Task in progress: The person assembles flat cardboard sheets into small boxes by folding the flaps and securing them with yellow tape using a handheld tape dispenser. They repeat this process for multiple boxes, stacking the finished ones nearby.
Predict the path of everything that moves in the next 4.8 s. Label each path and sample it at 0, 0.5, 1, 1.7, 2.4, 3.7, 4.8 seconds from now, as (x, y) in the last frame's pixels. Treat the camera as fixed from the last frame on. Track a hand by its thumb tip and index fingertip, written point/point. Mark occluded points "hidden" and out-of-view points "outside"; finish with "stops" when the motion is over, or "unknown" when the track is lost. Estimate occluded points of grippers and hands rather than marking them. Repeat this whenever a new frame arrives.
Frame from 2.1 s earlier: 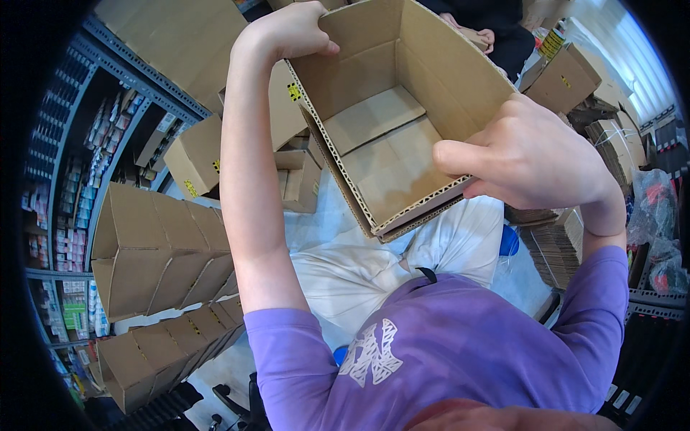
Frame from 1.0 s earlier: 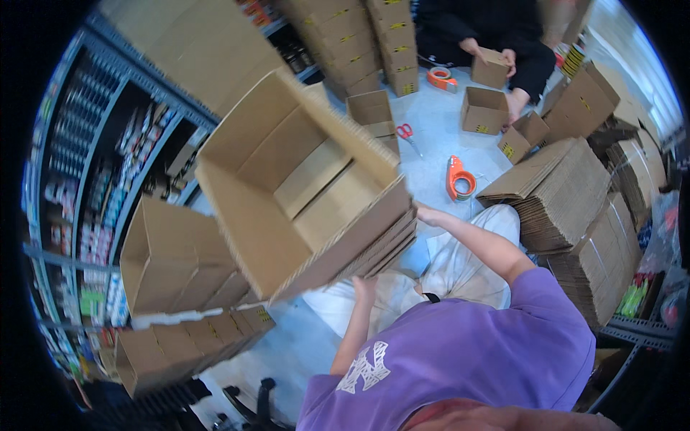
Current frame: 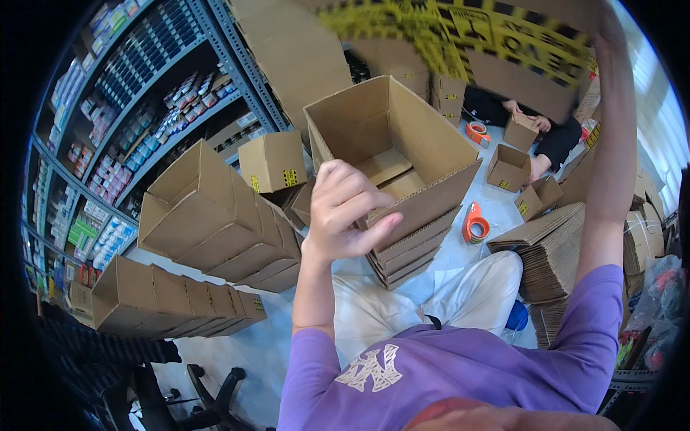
stack of nested cardboard boxes: (397, 181) (398, 221) (400, 232) (380, 237) (380, 237) (417, 204) (220, 389)
open cardboard box with yellow tape: (464, 38) (388, 70) (365, 105) (392, 119) (393, 133) (405, 118) (140, 405)
left hand: (397, 215)/(389, 200) (394, 214)/(390, 205) (389, 213)/(365, 213) (353, 60)/(343, 54) (351, 60)/(348, 51) (383, 250)/(368, 238) (308, 389)/(290, 393)
right hand: outside outside (418, 102)/(413, 47) (428, 146)/(443, 89) (440, 171)/(445, 106) (461, 227)/(447, 223) (267, 351)/(262, 355)

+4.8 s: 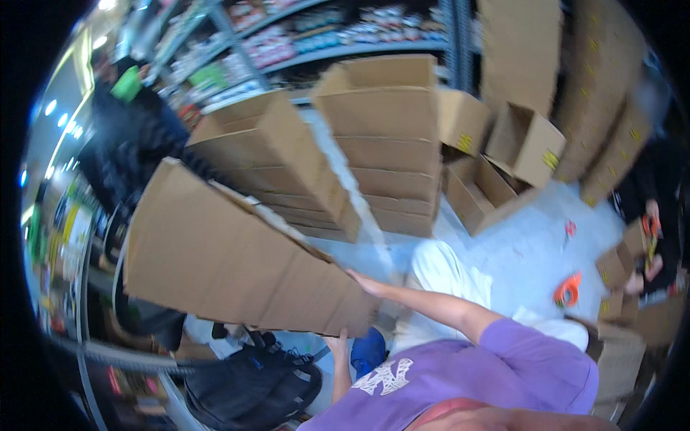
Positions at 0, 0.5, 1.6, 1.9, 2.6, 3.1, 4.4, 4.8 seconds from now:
stack of nested cardboard boxes: (278, 275) (306, 273) stops
open cardboard box with yellow tape: (183, 237) (218, 211) stops
open cardboard box with yellow tape: (525, 143) (525, 143) (542, 247) (544, 257) (586, 216) (551, 222) (550, 245) (552, 250)
open cardboard box with yellow tape: (478, 194) (478, 194) (492, 222) (488, 228) (498, 267) (490, 271) stops
left hand: (344, 327)/(323, 320) (385, 327)/(372, 321) (467, 204)/(469, 188) (459, 205)/(462, 199) (496, 230)/(502, 225) (495, 239)/(508, 228) (498, 245)/(508, 230) (498, 243)/(515, 227)
right hand: (344, 272)/(332, 272) (502, 172)/(498, 166) (516, 300)/(536, 279) (511, 299)/(525, 284) (583, 296)/(588, 290) (554, 288)/(562, 284) (544, 314)/(544, 310) (543, 317)/(539, 310)

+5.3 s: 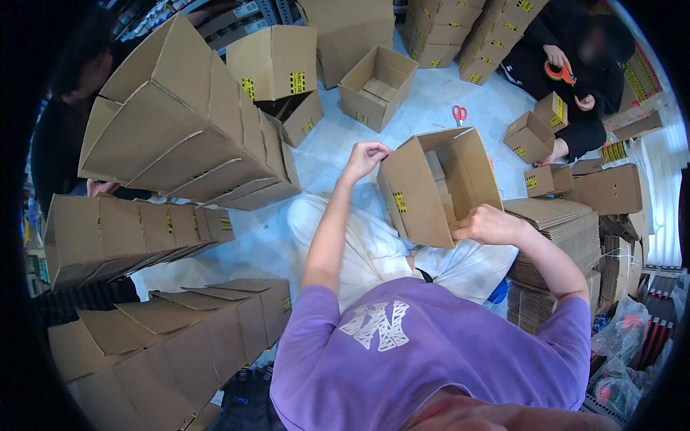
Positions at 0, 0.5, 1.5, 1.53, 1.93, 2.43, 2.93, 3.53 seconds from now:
open cardboard box with yellow tape: (440, 186) (438, 176) (427, 183) (427, 183) (431, 180) (438, 196) (439, 188) (416, 212)
open cardboard box with yellow tape: (390, 205) (397, 202) (400, 211) (400, 211) (402, 214) (409, 221) stops
open cardboard box with yellow tape: (377, 87) (377, 87) (377, 87) (377, 87) (377, 87) (387, 85) (509, 99) (473, 164)
left hand: (383, 152)/(387, 147) (412, 136)/(409, 126) (401, 143)/(399, 137) (401, 143)/(399, 137) (407, 142)/(404, 134) (418, 153)/(421, 144) (406, 162)/(412, 144) (401, 154)/(402, 130)
right hand: (472, 234)/(459, 235) (450, 231)/(442, 232) (432, 239)/(432, 240) (432, 240)/(432, 240) (435, 240)/(434, 237) (383, 109)/(382, 104) (584, 151)/(579, 133) (512, 214)/(532, 206)

